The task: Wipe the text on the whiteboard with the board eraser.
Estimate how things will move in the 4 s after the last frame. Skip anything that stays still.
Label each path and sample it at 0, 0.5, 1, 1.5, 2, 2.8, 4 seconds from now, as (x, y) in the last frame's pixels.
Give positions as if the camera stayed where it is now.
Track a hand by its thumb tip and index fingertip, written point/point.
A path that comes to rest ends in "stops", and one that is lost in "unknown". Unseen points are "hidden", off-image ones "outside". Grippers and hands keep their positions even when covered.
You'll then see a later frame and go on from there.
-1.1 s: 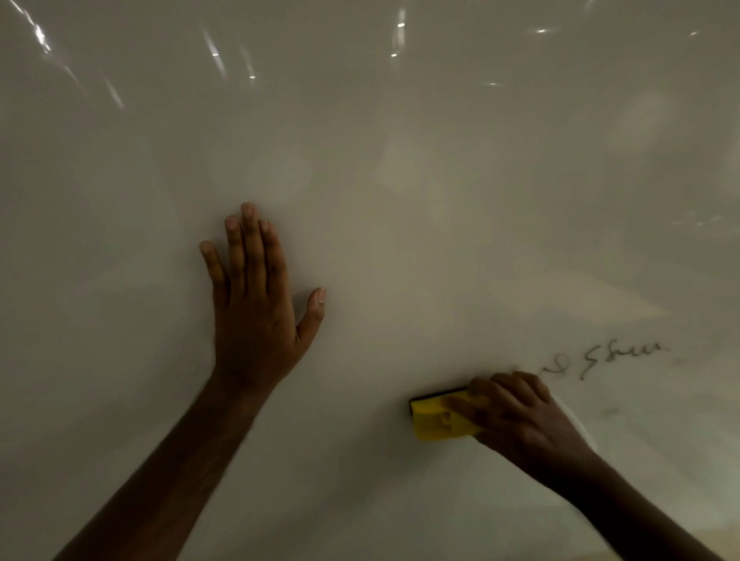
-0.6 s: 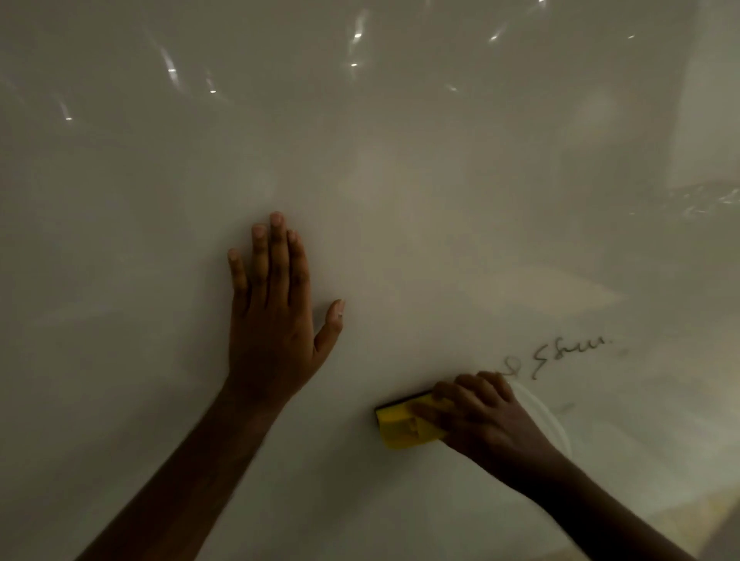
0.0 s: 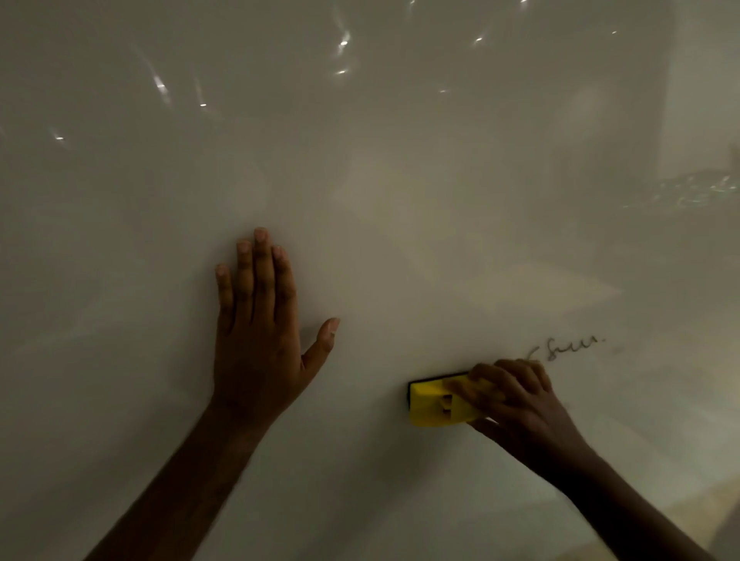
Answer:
yellow board eraser: (451, 399) (471, 351) (556, 333) (574, 360) (552, 390) (613, 356) (499, 180)
left hand: (327, 306)/(269, 244) (337, 309)/(271, 246) (337, 308)/(272, 245) (339, 311)/(273, 246) (342, 311)/(277, 248) (347, 319)/(285, 256) (197, 298)/(99, 233)
right hand: (468, 411)/(456, 375) (473, 375)/(480, 332) (543, 349)/(576, 311) (566, 370)/(601, 336) (542, 407)/(568, 368) (586, 364)/(625, 338) (470, 199)/(531, 158)

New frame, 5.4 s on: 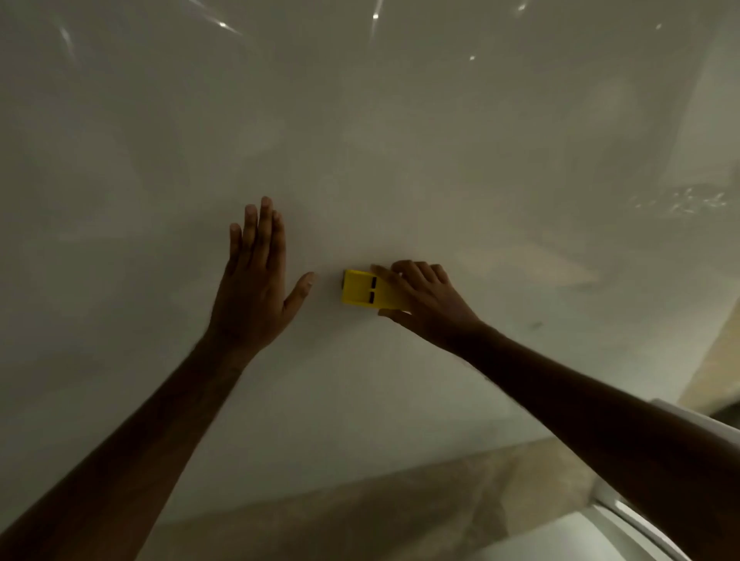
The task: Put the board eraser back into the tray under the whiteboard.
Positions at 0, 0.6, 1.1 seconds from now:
yellow board eraser: (375, 290) (504, 485) outside
left hand: (308, 269)/(270, 214) (380, 367)/(354, 320) (372, 388)/(350, 343)
right hand: (383, 310)/(380, 266) (502, 508)/(518, 485) outside

